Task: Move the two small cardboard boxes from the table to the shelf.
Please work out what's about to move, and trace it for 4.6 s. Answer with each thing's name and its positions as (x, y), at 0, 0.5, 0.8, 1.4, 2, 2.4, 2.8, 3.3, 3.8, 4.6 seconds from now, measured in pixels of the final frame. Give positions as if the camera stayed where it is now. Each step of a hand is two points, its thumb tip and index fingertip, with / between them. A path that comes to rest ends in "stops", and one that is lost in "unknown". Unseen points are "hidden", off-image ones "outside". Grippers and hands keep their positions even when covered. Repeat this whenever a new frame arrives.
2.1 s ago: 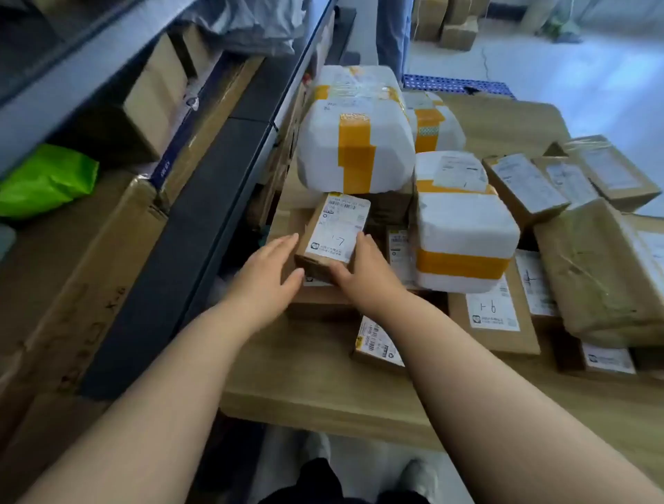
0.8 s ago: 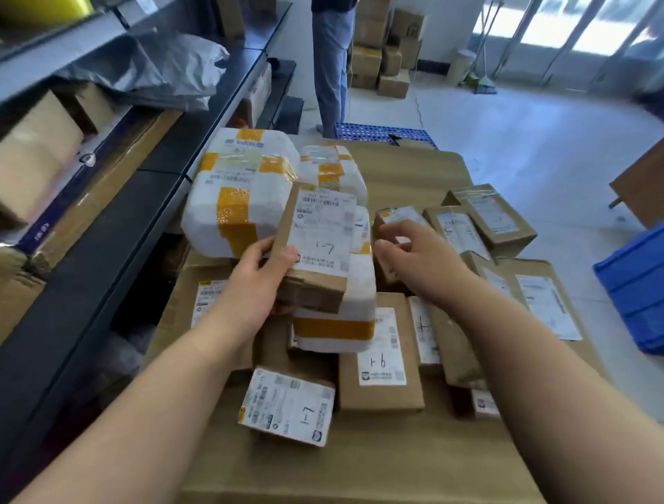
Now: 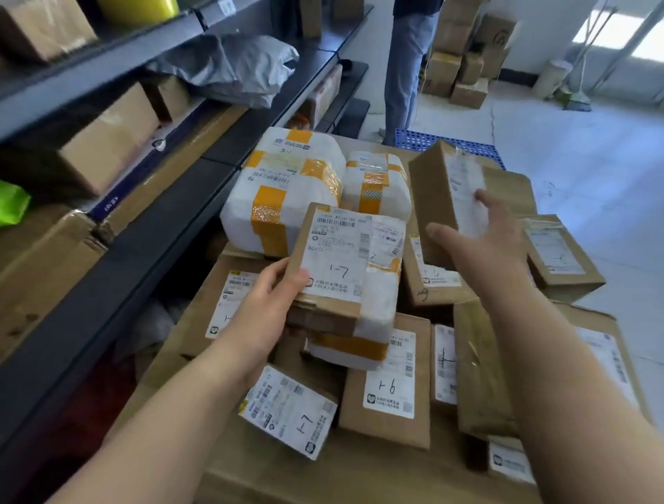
small cardboard box marked 1-7: (332, 266) (276, 267) (231, 271) outside hidden hidden hidden hidden hidden hidden
small cardboard box marked 1-7: (451, 203) (373, 280) (316, 298) (176, 416) hidden hidden hidden hidden hidden hidden
left hand: (303, 265)/(303, 253) (263, 294)/(265, 260) (217, 299)/(219, 263) outside unknown
right hand: (431, 224)/(476, 185) (356, 299)/(419, 255) (320, 302)/(395, 254) (212, 471)/(213, 354) unknown

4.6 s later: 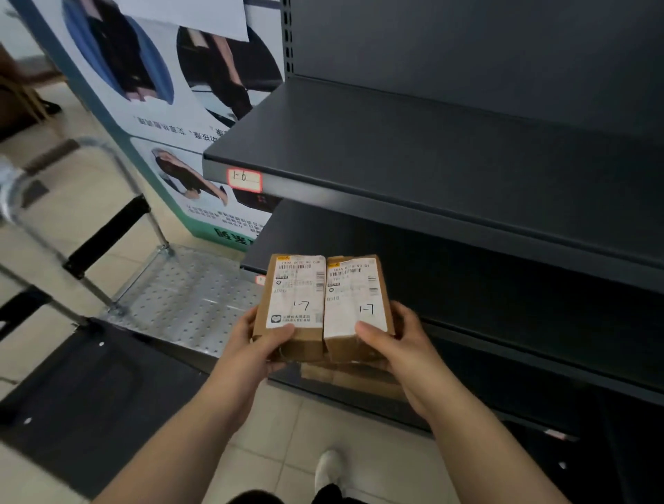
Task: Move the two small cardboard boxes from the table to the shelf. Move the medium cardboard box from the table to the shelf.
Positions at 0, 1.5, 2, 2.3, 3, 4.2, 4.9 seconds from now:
small cardboard box marked 1-7: (294, 304) (270, 233) (266, 219) (269, 222) hidden hidden hidden
small cardboard box marked 1-7: (356, 307) (318, 243) (317, 238) (317, 232) hidden hidden hidden
left hand: (298, 328)/(271, 302) (278, 281)/(285, 264) (287, 258)/(292, 229) (300, 276)/(324, 246) outside unknown
right hand: (354, 324)/(384, 295) (306, 279)/(330, 251) (313, 264)/(333, 235) (323, 287)/(346, 260) outside unknown

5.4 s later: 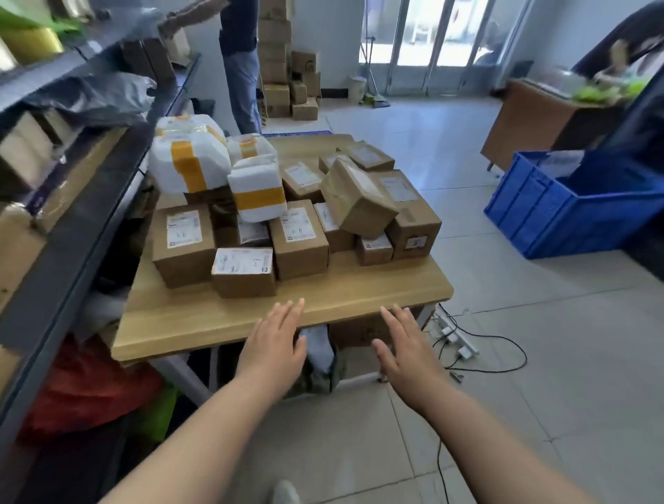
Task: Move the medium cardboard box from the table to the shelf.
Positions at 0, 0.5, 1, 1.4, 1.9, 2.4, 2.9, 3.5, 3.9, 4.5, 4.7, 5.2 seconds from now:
medium cardboard box marked 1-8: (358, 197) (358, 197) (358, 197) (359, 194) (364, 191) (330, 133) (123, 286) hidden hidden hidden hidden hidden
left hand: (304, 327)/(298, 290) (288, 260)/(285, 229) (336, 213)/(327, 193) (361, 194)/(335, 188) (353, 187)/(343, 190) (312, 155)/(312, 150) (81, 375)/(100, 340) unknown
right hand: (376, 334)/(383, 302) (350, 287)/(360, 265) (388, 200)/(394, 185) (388, 191)/(390, 185) (387, 181)/(387, 173) (371, 127)/(357, 125) (202, 276)/(163, 238) unknown

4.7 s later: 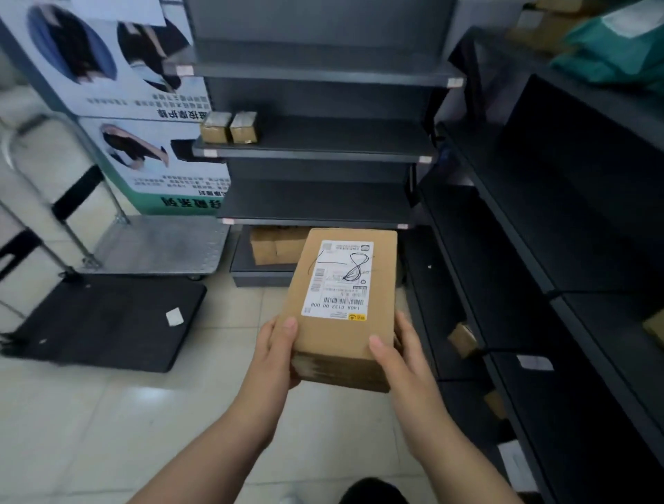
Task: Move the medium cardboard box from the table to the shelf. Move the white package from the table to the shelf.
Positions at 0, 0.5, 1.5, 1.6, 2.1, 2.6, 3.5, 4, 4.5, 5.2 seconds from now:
medium cardboard box marked 1-8: (341, 306) (274, 214) (214, 184) (217, 187) (236, 194) (233, 178) (234, 178) (235, 180) (235, 180) hidden
left hand: (288, 315)/(298, 308) (243, 231)/(250, 234) (198, 197)/(205, 197) (202, 199)/(209, 199) (221, 206)/(222, 204) (231, 200)/(228, 191) (237, 197)/(235, 187) (237, 188)/(241, 174) (301, 167)/(319, 144) (471, 445)/(545, 461)
right hand: (370, 339)/(389, 302) (296, 229)/(302, 215) (231, 203)/(229, 194) (233, 204)/(232, 198) (248, 208)/(249, 205) (243, 195)/(250, 185) (243, 201)/(249, 188) (253, 189)/(262, 180) (315, 175)/(340, 169) outside

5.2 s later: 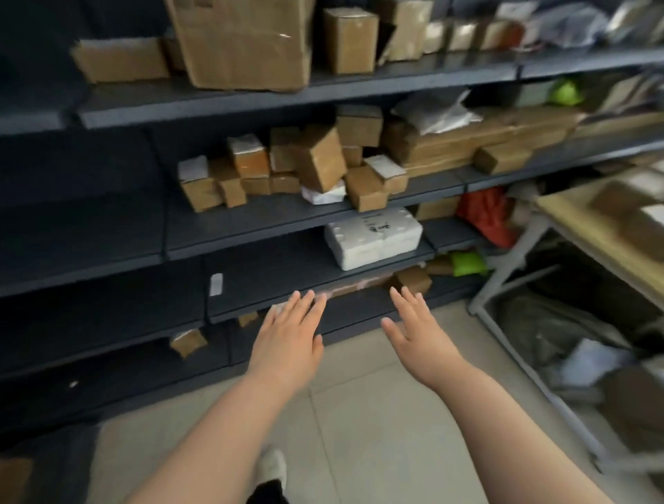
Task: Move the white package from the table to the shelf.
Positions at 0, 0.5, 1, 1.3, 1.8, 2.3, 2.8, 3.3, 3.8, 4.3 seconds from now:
left hand: (320, 325)/(321, 282) (420, 255)/(436, 224) (537, 259)/(565, 236) (625, 248)/(648, 223) outside outside outside outside outside outside
right hand: (382, 315)/(390, 282) (464, 258)/(486, 239) (595, 280)/(625, 271) outside outside outside outside outside outside outside

